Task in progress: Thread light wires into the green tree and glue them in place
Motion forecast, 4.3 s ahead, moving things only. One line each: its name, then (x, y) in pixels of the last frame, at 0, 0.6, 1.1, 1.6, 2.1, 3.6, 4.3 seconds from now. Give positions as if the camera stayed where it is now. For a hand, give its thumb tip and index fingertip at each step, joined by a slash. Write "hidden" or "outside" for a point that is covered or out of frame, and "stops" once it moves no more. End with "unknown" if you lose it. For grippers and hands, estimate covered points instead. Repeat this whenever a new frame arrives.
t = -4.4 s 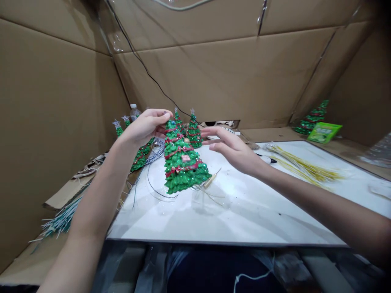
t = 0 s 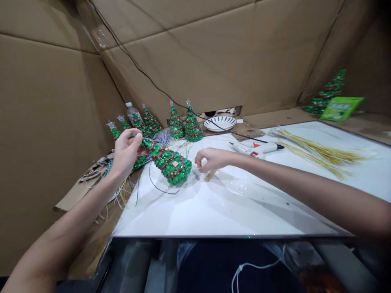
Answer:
green miniature Christmas tree with red garland: (167, 162) (177, 171) (179, 173) (179, 173) (179, 172) (176, 168) (174, 170)
bunch of thin light wires: (195, 168) (202, 167) (202, 167) (202, 167) (202, 167) (200, 177) (196, 176)
left hand: (145, 133)/(141, 134) (167, 140)/(174, 136) (173, 164)/(178, 149) (174, 171)/(178, 163) (174, 170)/(172, 162) (166, 155)/(160, 149) (165, 156)/(158, 150)
right hand: (202, 171)/(200, 171) (210, 193)/(212, 197) (226, 170)/(228, 173) (253, 152)/(245, 150) (205, 199)/(205, 189) (202, 187)/(199, 191) (195, 184)/(196, 189)

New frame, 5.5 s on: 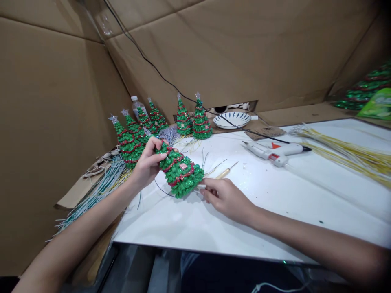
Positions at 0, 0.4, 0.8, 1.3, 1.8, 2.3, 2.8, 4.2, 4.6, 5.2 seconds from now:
green miniature Christmas tree with red garland: (178, 169) (179, 169) (177, 172) (177, 174) (178, 174) (177, 170) (177, 171) (177, 171) (177, 174) (173, 177)
white hot glue gun: (277, 151) (277, 151) (277, 151) (277, 151) (277, 151) (277, 151) hidden (266, 152) (245, 168) (210, 181)
bunch of thin light wires: (202, 184) (201, 182) (202, 182) (203, 182) (205, 181) (205, 181) (204, 176) (205, 176) (204, 178) hidden
left hand: (168, 156)/(158, 150) (168, 156)/(158, 149) (162, 153)/(159, 150) (161, 151)/(158, 150) (163, 153)/(159, 151) (167, 155)/(159, 149) (166, 155)/(159, 149) (165, 155)/(158, 149) (165, 156)/(159, 149) (165, 158)/(159, 151)
right hand: (204, 193)/(200, 195) (204, 190)/(201, 194) (181, 162)/(186, 166) (164, 152)/(163, 159) (171, 151)/(170, 156) (181, 153)/(177, 156) (246, 161)/(242, 161) (282, 151)/(271, 149) (249, 158)/(238, 157) (216, 167)/(216, 170)

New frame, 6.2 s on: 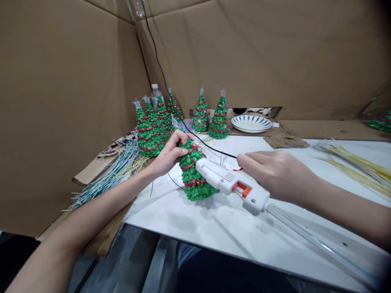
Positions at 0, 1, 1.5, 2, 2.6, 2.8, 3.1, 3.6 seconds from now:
white hot glue gun: (235, 182) (239, 146) (290, 129) (283, 166) (295, 169) stops
bunch of thin light wires: hidden (228, 183) (228, 183) (226, 179) (224, 180) (219, 183) (219, 178) (221, 178)
right hand: (244, 166)/(249, 176) (239, 160)/(246, 163) (274, 147)/(272, 150) (303, 172)/(293, 162) (246, 187)/(242, 183) (220, 191)/(219, 189) (215, 186)/(215, 192) (215, 189)/(216, 195)

